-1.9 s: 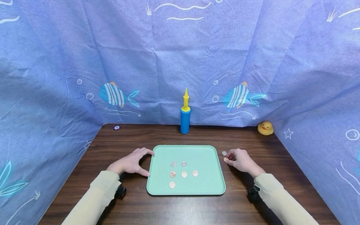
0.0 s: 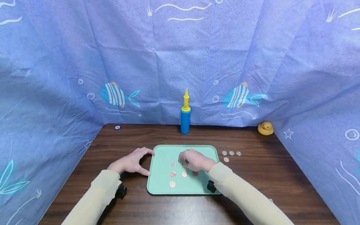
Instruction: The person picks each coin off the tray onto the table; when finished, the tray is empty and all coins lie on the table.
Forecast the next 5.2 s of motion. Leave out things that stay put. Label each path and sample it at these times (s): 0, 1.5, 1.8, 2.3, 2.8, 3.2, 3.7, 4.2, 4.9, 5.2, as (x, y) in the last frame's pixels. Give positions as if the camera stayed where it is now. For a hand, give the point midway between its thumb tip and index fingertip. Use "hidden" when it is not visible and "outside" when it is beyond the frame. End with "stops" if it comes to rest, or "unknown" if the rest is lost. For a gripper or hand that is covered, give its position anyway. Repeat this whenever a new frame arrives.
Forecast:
silver coin: (183, 164) (199, 158) (205, 158) (217, 156) (229, 157) (235, 160) stops
right hand: (181, 165) (199, 159) (205, 159) (218, 157) (230, 158) (235, 161) stops

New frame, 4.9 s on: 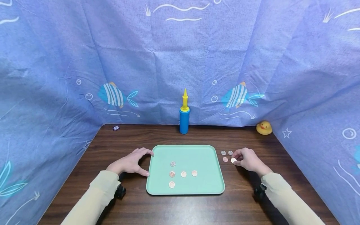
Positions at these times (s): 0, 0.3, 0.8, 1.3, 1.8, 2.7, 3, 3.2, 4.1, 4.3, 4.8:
right hand: (234, 162) (234, 163) (233, 162) (233, 161) (231, 159) (198, 157) (188, 161) (181, 162) (170, 166) stops

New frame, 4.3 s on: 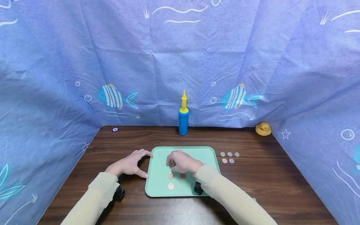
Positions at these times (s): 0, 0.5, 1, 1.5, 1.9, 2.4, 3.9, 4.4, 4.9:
silver coin: (171, 166) (171, 165) (171, 166) (173, 166) (181, 165) (201, 159) (240, 161) stops
right hand: (169, 168) (170, 169) (171, 168) (172, 168) (180, 165) (201, 161) (241, 162) stops

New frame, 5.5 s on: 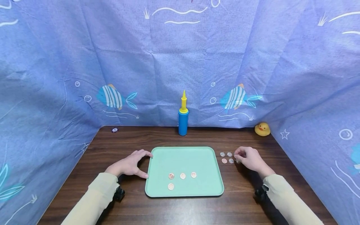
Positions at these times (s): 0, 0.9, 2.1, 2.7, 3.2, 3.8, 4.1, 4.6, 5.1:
copper coin: (193, 174) (193, 174) (194, 176) (193, 176) (196, 176) (203, 171) (214, 166) (227, 165) (230, 169)
right hand: (235, 157) (194, 177) (193, 178) (193, 179) (196, 177) (203, 173) (213, 168) (227, 166) (230, 170)

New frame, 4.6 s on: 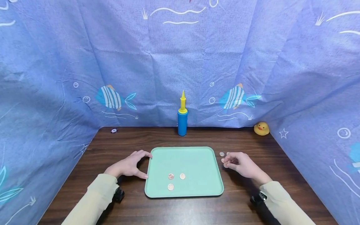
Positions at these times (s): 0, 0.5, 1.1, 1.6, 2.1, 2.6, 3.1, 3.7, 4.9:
right hand: (226, 166) (229, 170) (227, 170) (226, 169) (226, 169) (215, 165) (191, 172) (181, 177) (181, 179)

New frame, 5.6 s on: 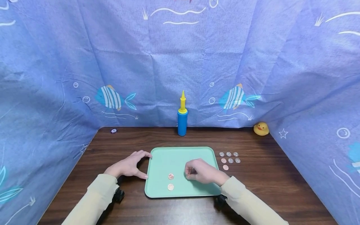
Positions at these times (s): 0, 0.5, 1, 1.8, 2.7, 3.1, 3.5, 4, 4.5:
copper coin: (188, 176) (196, 173) (211, 167) (234, 167) (234, 168) (233, 168) (233, 167) (232, 167) hidden
right hand: (187, 178) (197, 175) (209, 171) (234, 169) (235, 170) (234, 170) (234, 170) (234, 169) (227, 164)

